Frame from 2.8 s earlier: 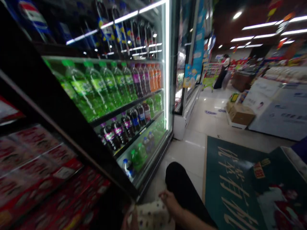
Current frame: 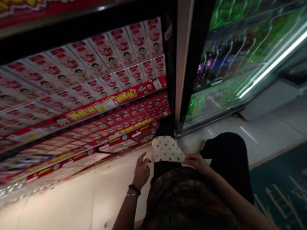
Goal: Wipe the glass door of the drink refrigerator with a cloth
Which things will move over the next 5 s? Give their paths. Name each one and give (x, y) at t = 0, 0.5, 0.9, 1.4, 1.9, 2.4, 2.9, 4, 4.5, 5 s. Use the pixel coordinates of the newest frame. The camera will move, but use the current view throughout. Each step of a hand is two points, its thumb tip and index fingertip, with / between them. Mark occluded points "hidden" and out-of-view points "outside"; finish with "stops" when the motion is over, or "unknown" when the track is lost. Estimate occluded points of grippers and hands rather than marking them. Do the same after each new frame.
white polka-dot cloth: (167, 150) (165, 149) (165, 149) (160, 151) (166, 151) (165, 151) (164, 137) (159, 149) (160, 149) (164, 149)
left hand: (148, 165)/(150, 162) (152, 144)/(155, 147) (149, 141)/(148, 142) (142, 153)/(141, 153) unknown
right hand: (185, 159)/(187, 162) (176, 143)/(177, 141) (176, 141)/(175, 138) (183, 151)/(183, 151) (178, 143)/(180, 145) (177, 147)/(180, 148) (187, 134)/(190, 134) (176, 144)/(179, 145) (178, 141)/(179, 144) (181, 141)/(182, 142)

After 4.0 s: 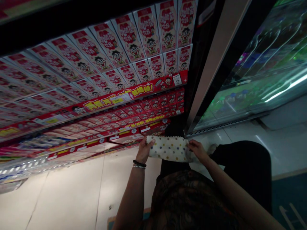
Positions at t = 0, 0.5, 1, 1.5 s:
white polka-dot cloth: (169, 148) (169, 148) (174, 148) (179, 147)
left hand: (155, 140)/(153, 137) (155, 140)/(152, 137) (156, 144)/(154, 142) (161, 143)/(160, 146)
right hand: (187, 145)/(189, 147) (189, 142)/(189, 145) (194, 143)/(194, 144) (194, 140)/(194, 138)

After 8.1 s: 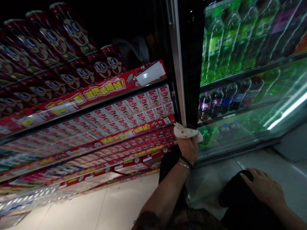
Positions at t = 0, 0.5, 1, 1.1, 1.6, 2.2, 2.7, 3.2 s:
white polka-dot cloth: (187, 133) (187, 105) (187, 23) (188, 76) (187, 145) (185, 157) (198, 169) hidden

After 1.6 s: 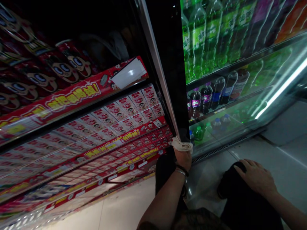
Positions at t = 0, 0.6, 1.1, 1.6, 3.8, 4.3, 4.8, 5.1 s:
white polka-dot cloth: (182, 146) (181, 160) (195, 172) hidden hidden hidden hidden hidden
left hand: (187, 148)/(182, 140) (182, 156)/(182, 154) (185, 181)/(191, 168) (168, 149)/(172, 142) outside outside outside outside
right hand: (237, 167)/(240, 161) (236, 166)/(239, 161) (216, 167)/(202, 168) unknown

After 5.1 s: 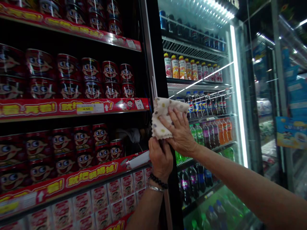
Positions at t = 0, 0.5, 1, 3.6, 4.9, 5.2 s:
white polka-dot cloth: (168, 116) (192, 113) (212, 111) (223, 123) (225, 128) (178, 153)

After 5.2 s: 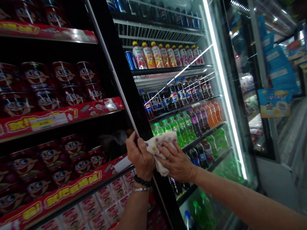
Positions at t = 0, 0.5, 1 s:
white polka-dot cloth: (162, 148) (224, 111) (194, 125)
right hand: (163, 168)/(154, 156) (218, 115)/(221, 105) (187, 143)/(188, 130)

